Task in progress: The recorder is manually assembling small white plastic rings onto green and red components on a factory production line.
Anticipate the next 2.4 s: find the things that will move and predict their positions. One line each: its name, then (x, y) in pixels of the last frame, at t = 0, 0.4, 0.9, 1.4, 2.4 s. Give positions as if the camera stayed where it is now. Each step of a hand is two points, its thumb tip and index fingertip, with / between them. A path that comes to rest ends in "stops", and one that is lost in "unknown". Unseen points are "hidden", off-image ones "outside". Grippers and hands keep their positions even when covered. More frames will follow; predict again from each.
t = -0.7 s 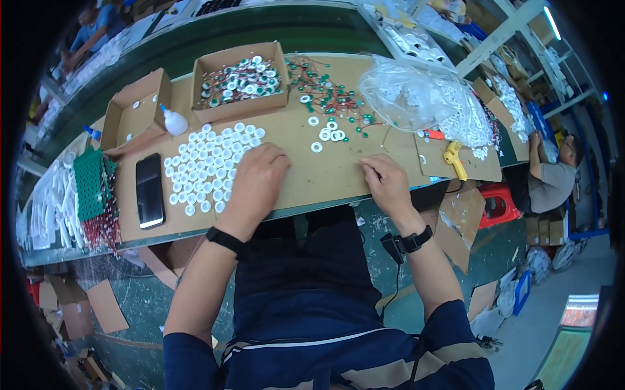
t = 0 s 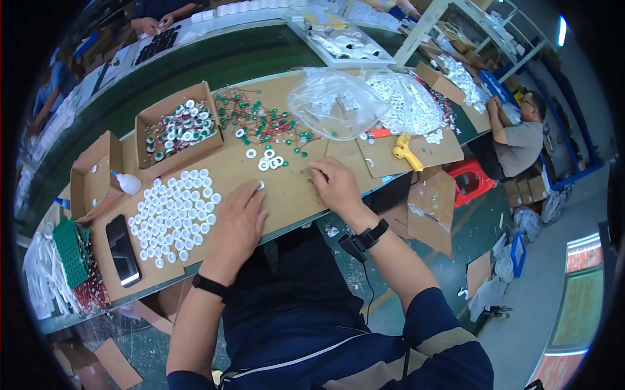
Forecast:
white plastic ring cap: (261, 184) (260, 210) stops
small white round piece: (371, 140) hidden hidden hidden (274, 204)
left hand: (262, 212)/(263, 193) (258, 214)/(259, 206) (266, 213)/(266, 206) (261, 213)/(262, 197) (261, 215)/(264, 195)
right hand: (314, 171)/(311, 165) (371, 143)/(372, 138) (378, 143)/(379, 139) (295, 197)/(291, 189) (284, 205)/(278, 199)

